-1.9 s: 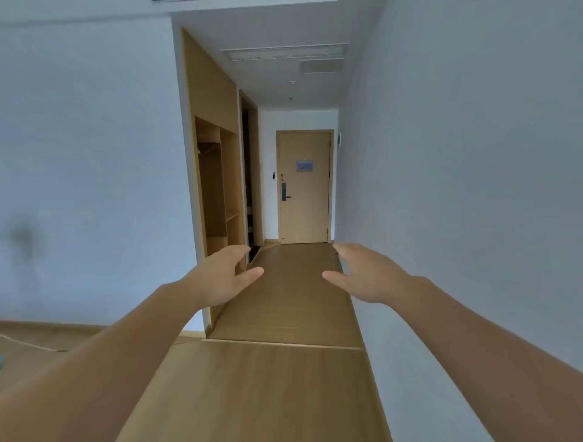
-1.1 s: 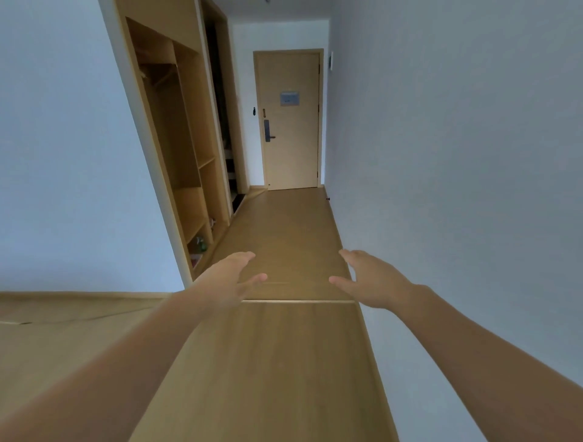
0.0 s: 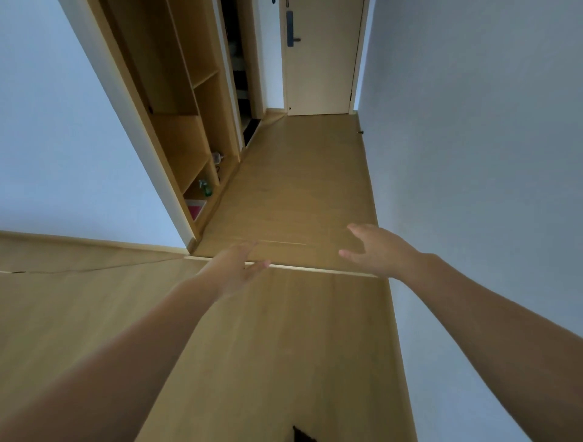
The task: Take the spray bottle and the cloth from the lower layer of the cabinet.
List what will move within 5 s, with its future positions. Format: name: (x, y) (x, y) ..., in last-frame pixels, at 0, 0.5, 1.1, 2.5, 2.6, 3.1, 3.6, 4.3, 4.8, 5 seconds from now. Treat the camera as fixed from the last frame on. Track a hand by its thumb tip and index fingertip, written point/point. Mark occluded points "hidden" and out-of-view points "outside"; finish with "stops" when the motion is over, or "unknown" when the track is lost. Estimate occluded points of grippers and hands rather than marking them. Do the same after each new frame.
left hand: (267, 261)/(258, 238) (286, 201)/(277, 189) (303, 157)/(293, 151) (267, 93)/(259, 96) (265, 94)/(257, 95) (243, 94)/(233, 93) (205, 86)/(195, 86) (179, 85)/(167, 84) (170, 102)/(162, 102) (174, 118)/(165, 117)
right hand: (340, 250)/(349, 222) (337, 194)/(342, 178) (341, 146)/(339, 137) (286, 83)/(281, 78) (283, 83)/(277, 78) (259, 81)/(252, 77) (222, 76)/(214, 72) (186, 77)/(177, 74) (177, 94)/(169, 93) (180, 108)/(172, 106)

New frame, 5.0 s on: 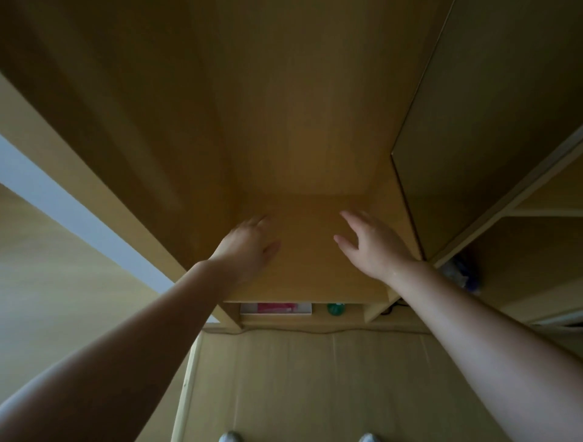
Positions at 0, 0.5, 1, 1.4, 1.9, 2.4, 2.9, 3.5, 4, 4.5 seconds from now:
teal spray bottle: (336, 309) (336, 309) (336, 309) (336, 309) (336, 309) (327, 312) (292, 332) (268, 335) (253, 342) (254, 341)
left hand: (277, 241)/(275, 216) (284, 304)/(285, 284) (281, 334)/(284, 319) (288, 324)/(290, 313) (290, 328)/(293, 317) (291, 329)/(294, 317) (289, 326)/(284, 318) (266, 329)/(262, 324) (253, 334)/(250, 328) (253, 332)/(252, 326)
right hand: (334, 234)/(340, 206) (314, 302)/(314, 288) (304, 333)/(302, 325) (313, 322)/(312, 315) (332, 308)/(332, 290) (329, 307)/(327, 297) (294, 328)/(291, 320) (288, 312)/(286, 303) (290, 307)/(286, 302) (287, 305)/(284, 306)

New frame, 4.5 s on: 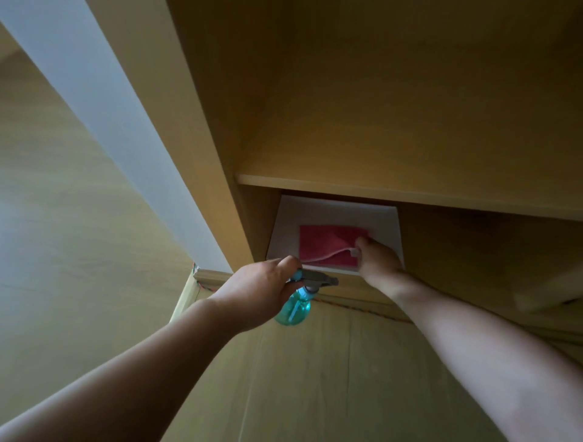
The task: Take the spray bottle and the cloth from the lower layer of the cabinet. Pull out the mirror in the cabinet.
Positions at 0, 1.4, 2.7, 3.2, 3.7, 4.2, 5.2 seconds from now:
pink cloth: (332, 245) outside hidden hidden hidden hidden hidden
left hand: (302, 276)/(298, 266) outside unknown
right hand: (361, 252)/(356, 253) outside unknown

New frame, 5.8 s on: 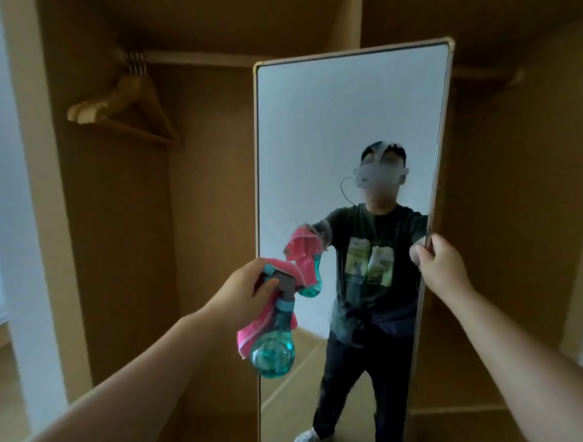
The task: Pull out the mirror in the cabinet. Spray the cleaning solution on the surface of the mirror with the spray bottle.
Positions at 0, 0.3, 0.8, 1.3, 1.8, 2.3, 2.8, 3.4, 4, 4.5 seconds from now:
teal spray bottle: (275, 337) (285, 348) (291, 341) (296, 326) (325, 308) (349, 299) (433, 225) (439, 220) (397, 223) (354, 214)
pink cloth: (261, 315) (267, 325) (272, 317) (273, 303) (274, 315) (293, 298) (290, 266) (280, 262) (253, 264) (235, 267)
left hand: (274, 275)/(279, 271) (281, 283)/(284, 277) (287, 273)/(289, 270) (287, 263)/(287, 262) (290, 256)/(279, 274) (296, 286)/(313, 246) (283, 235)/(284, 236) (274, 227)/(280, 228) (245, 227)/(250, 226) (226, 231)/(232, 229)
right hand: (418, 246)/(418, 250) (414, 240)/(412, 240) (369, 251)/(363, 244) (301, 276)/(300, 272) (320, 243)/(316, 236) (339, 214)/(325, 214) (428, 160)/(418, 167) (435, 161)/(430, 170) (387, 162)/(378, 170) (338, 158)/(336, 164)

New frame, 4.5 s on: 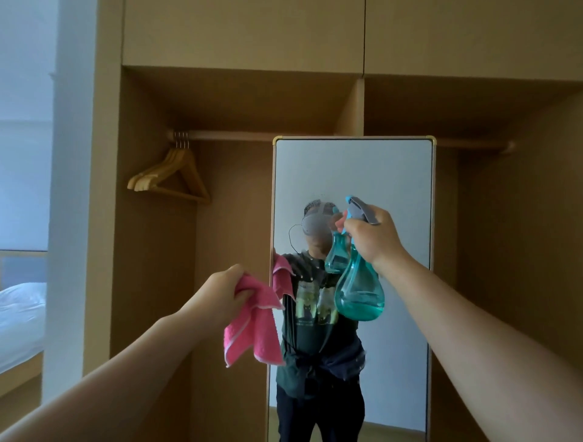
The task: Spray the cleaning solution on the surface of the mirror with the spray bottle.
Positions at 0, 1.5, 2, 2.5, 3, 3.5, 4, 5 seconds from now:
teal spray bottle: (360, 275) (346, 378) (379, 383) (412, 395) (453, 406) (462, 438) outside outside
pink cloth: (254, 319) (246, 362) (263, 362) (290, 365) (311, 369) (315, 385) (308, 410) (249, 412)
left hand: (248, 286)/(253, 284) (240, 326)/(243, 324) (258, 328)/(262, 328) (284, 329)/(286, 328) (306, 334)/(309, 336) (310, 351)/(313, 352) (303, 372)/(310, 375) (244, 376)/(248, 376)
right hand: (344, 228)/(344, 230) (323, 313)/(330, 324) (361, 316)/(356, 317) (392, 323)/(387, 330) (437, 328)/(431, 334) (433, 355)/(429, 351) (431, 379)/(430, 377) (351, 374)/(346, 377)

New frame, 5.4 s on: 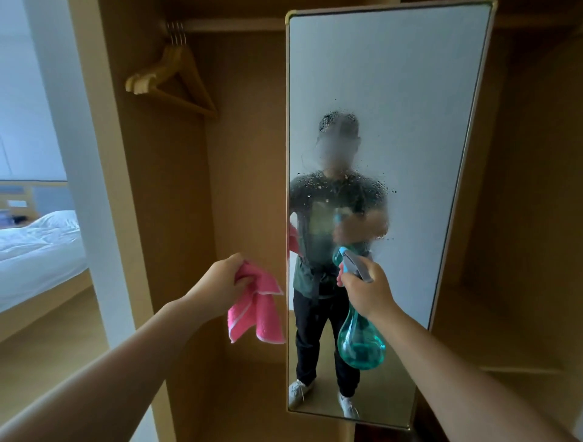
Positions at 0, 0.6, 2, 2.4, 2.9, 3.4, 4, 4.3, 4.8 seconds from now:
teal spray bottle: (361, 328) (349, 374) (402, 405) (440, 405) (447, 410) outside outside outside outside
pink cloth: (256, 303) (256, 335) (279, 339) (291, 341) (293, 340) (287, 363) (287, 377) (283, 375) (272, 382)
left hand: (247, 276)/(252, 273) (245, 309)/(251, 306) (270, 310)/(274, 308) (284, 311)/(286, 311) (287, 311)/(290, 311) (281, 335)/(285, 335) (280, 351)/(285, 348) (276, 349)/(283, 345) (262, 357)/(268, 354)
right hand: (345, 274)/(347, 281) (325, 318)/(323, 316) (379, 343)/(382, 350) (418, 337)/(418, 341) (428, 348)/(429, 353) (419, 382)/(416, 378) (416, 399)/(413, 393) (410, 404)/(409, 404) (376, 393)/(374, 391)

